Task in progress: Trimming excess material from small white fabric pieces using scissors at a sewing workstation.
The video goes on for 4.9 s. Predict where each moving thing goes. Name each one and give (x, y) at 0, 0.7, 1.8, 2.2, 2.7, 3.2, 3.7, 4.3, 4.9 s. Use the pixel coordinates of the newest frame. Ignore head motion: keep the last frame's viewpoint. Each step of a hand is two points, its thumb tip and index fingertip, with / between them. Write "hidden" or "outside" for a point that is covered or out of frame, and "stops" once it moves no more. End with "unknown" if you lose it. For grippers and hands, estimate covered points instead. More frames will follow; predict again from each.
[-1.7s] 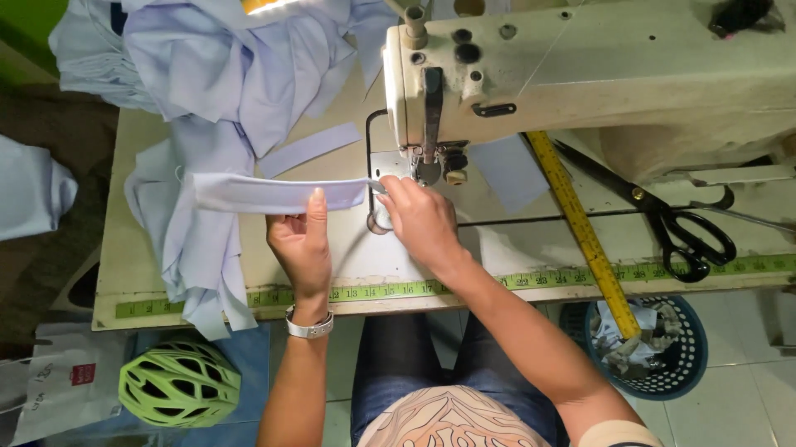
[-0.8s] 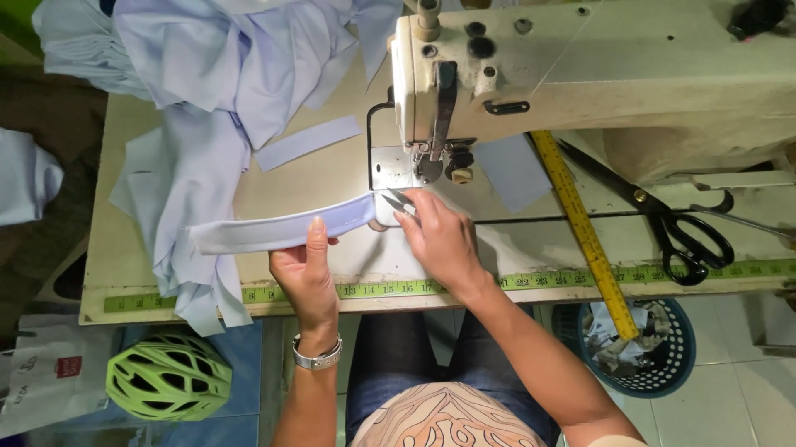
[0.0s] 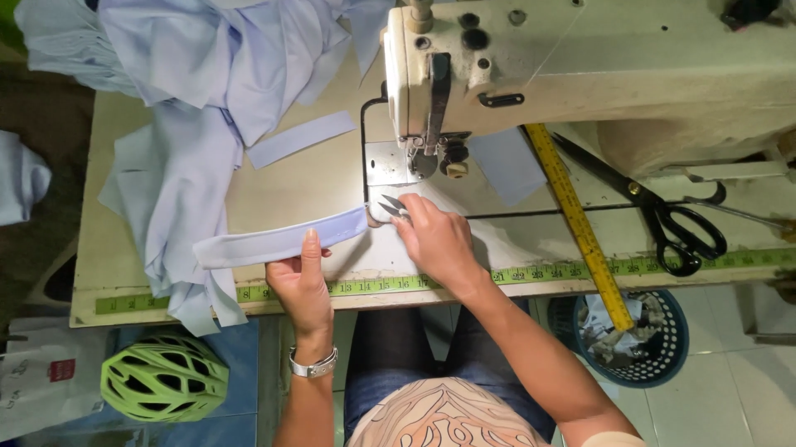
folded white fabric strip: (282, 243) (315, 241) (369, 236) (330, 246) (306, 263) (312, 274) (316, 269) (304, 274) (385, 268)
large black tailor's scissors: (642, 195) (642, 195) (645, 199) (661, 240) (452, 327) (436, 309) (438, 309) (441, 302) (457, 299)
small metal thread snips: (399, 209) hidden (458, 212) stops
left hand: (314, 235)/(307, 230) (334, 240)/(323, 226) (415, 219)/(417, 211) (385, 223)/(381, 215) (363, 241)/(363, 230) (371, 249)/(370, 244) (370, 245)/(372, 238) (357, 254)/(358, 248) (389, 254)/(394, 251)
right hand: (395, 225)/(398, 205) (412, 230)/(413, 192) (672, 261)/(688, 225) (683, 317)/(701, 284) (470, 394)/(458, 372) (424, 360)/(444, 360) (428, 350)/(448, 365) (431, 350)/(446, 362) (446, 349)/(441, 346)

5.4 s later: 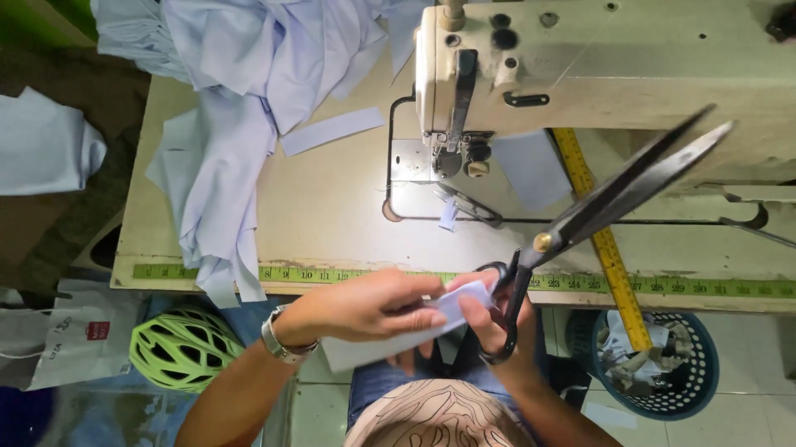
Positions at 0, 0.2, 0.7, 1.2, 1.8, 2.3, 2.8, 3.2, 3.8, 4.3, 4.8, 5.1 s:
folded white fabric strip: (408, 328) (414, 303) (384, 236) (326, 226) (338, 259) (337, 259) (306, 222) (320, 231) (321, 232) (310, 240) (314, 251) (314, 253)
large black tailor's scissors: (540, 246) (599, 247) (610, 253) (432, 324) (446, 304) (448, 305) (431, 328) (459, 320) (462, 326) (425, 319) (436, 309) (438, 309)
left hand: (438, 314)/(431, 323) (412, 299)/(451, 295) (417, 237)/(413, 229) (349, 204)/(344, 199) (364, 238)/(366, 231) (360, 232)/(362, 234) (326, 194)/(326, 196) (340, 209)/(337, 205) (339, 211)/(339, 205) (335, 208)/(339, 205) (341, 225)/(339, 222) (343, 227)/(342, 224)
right hand: (471, 304)/(472, 293) (494, 281)/(509, 281) (518, 283)/(525, 285) (427, 375)/(441, 381) (431, 356)/(442, 361) (433, 358)/(442, 362) (421, 379)/(437, 382) (446, 366)/(462, 383) (446, 374)/(461, 386) (414, 374)/(431, 376) (422, 359)/(438, 366) (426, 356)/(443, 369)

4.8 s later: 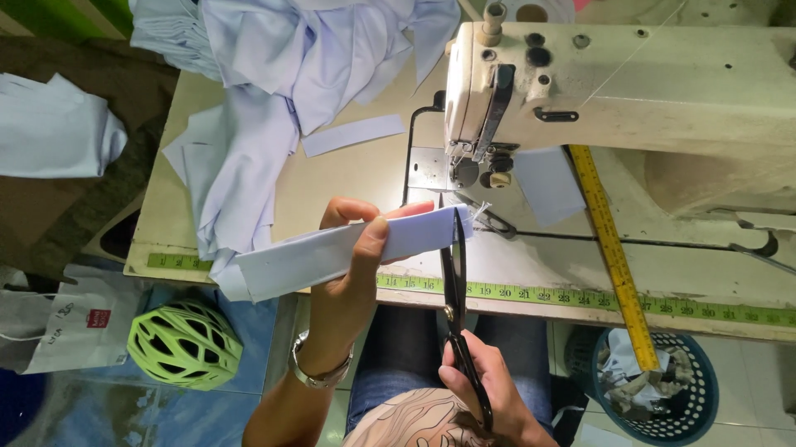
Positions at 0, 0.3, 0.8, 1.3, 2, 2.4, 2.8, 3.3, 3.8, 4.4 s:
folded white fabric strip: (351, 250) (352, 252) (359, 245) (347, 247) (352, 256) (372, 243) (392, 235) (396, 233) (372, 216) (368, 209)
large black tailor's scissors: (454, 317) (455, 316) (446, 315) (494, 320) (499, 311) (512, 309) (506, 308) (484, 323) (484, 366) (465, 368)
left hand: (380, 226)/(375, 223) (383, 228)/(379, 226) (383, 226)/(384, 222) (366, 224)/(367, 224) (377, 235)/(377, 235) (390, 230)/(393, 229) (409, 236)/(418, 231) (386, 229)/(407, 215) (347, 208)/(388, 178) (330, 211)/(381, 170)
right hand: (438, 365)/(452, 374) (441, 363)/(457, 378) (438, 359)/(456, 378) (486, 353)/(506, 366) (507, 340)/(525, 363) (508, 345)/(526, 359) (492, 360)/(493, 366) (475, 380)/(474, 381) (513, 415)/(495, 432) (504, 408)/(487, 429)

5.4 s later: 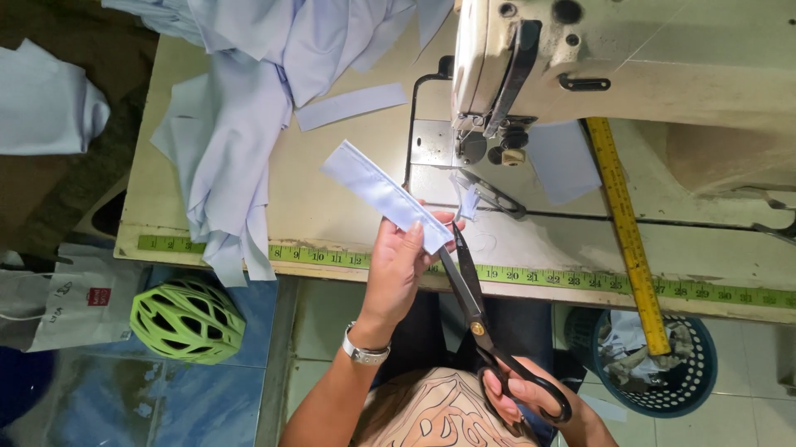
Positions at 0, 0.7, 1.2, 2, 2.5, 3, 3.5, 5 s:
folded white fabric strip: (388, 196) (390, 193) (400, 196) (410, 198) (412, 200) (411, 209) (415, 210) (408, 210)
left hand: (419, 224)/(425, 209) (414, 232)/(432, 209) (422, 234)/(441, 208) (425, 240)/(445, 211) (412, 231)/(403, 216) (429, 238)/(425, 243) (429, 244)/(414, 256) (420, 229)/(399, 247)
right hand: (508, 380)/(496, 392) (499, 393)/(508, 406) (494, 393)/(512, 407) (493, 391)/(514, 406) (490, 390)/(511, 404) (482, 387)/(503, 402) (486, 389)/(502, 400) (478, 387)/(501, 401)

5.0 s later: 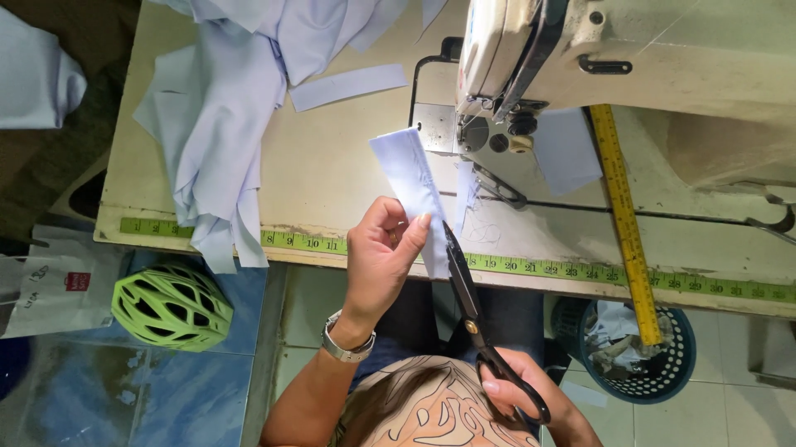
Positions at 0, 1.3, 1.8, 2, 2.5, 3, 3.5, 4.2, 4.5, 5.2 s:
folded white fabric strip: (415, 199) (423, 208) (429, 215) (434, 219) (428, 224) (427, 232) (432, 236) (428, 239) (431, 243) (437, 243)
left hand: (428, 219)/(405, 238) (434, 232)/(414, 246) (438, 235)/(423, 250) (444, 241)/(425, 256) (439, 245)/(421, 251) (421, 215)/(406, 232) (422, 222)/(415, 231) (419, 225)/(411, 233) (426, 228)/(415, 238) (434, 231)/(426, 239)

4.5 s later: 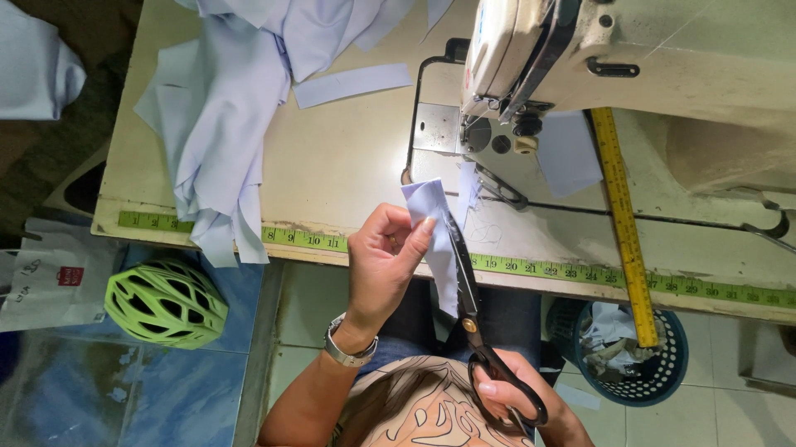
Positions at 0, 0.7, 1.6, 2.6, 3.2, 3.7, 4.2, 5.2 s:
folded white fabric strip: (437, 241) (443, 241) (432, 241) (439, 245) (425, 229) (421, 207) (357, 113) (352, 119)
large black tailor's scissors: (470, 327) (474, 319) (472, 327) (474, 317) (520, 282) (653, 172) (640, 162) (635, 169)
long white fabric offcut: hidden hidden (449, 296) (449, 288) (439, 257) (458, 210) (458, 210) (536, 367)
left hand: (431, 225)/(420, 235) (440, 228)/(432, 237) (431, 223)/(427, 231) (441, 234)/(436, 242) (439, 188)/(436, 197) (404, 182)/(394, 139) (343, 94)/(339, 54) (360, 175)/(369, 146)
right hand: (475, 381)/(497, 394) (486, 374)/(502, 386) (483, 383)/(502, 395) (478, 371)/(499, 387) (518, 338)/(528, 355) (634, 207)/(682, 210) (634, 224)/(651, 211) (536, 348)/(539, 348)

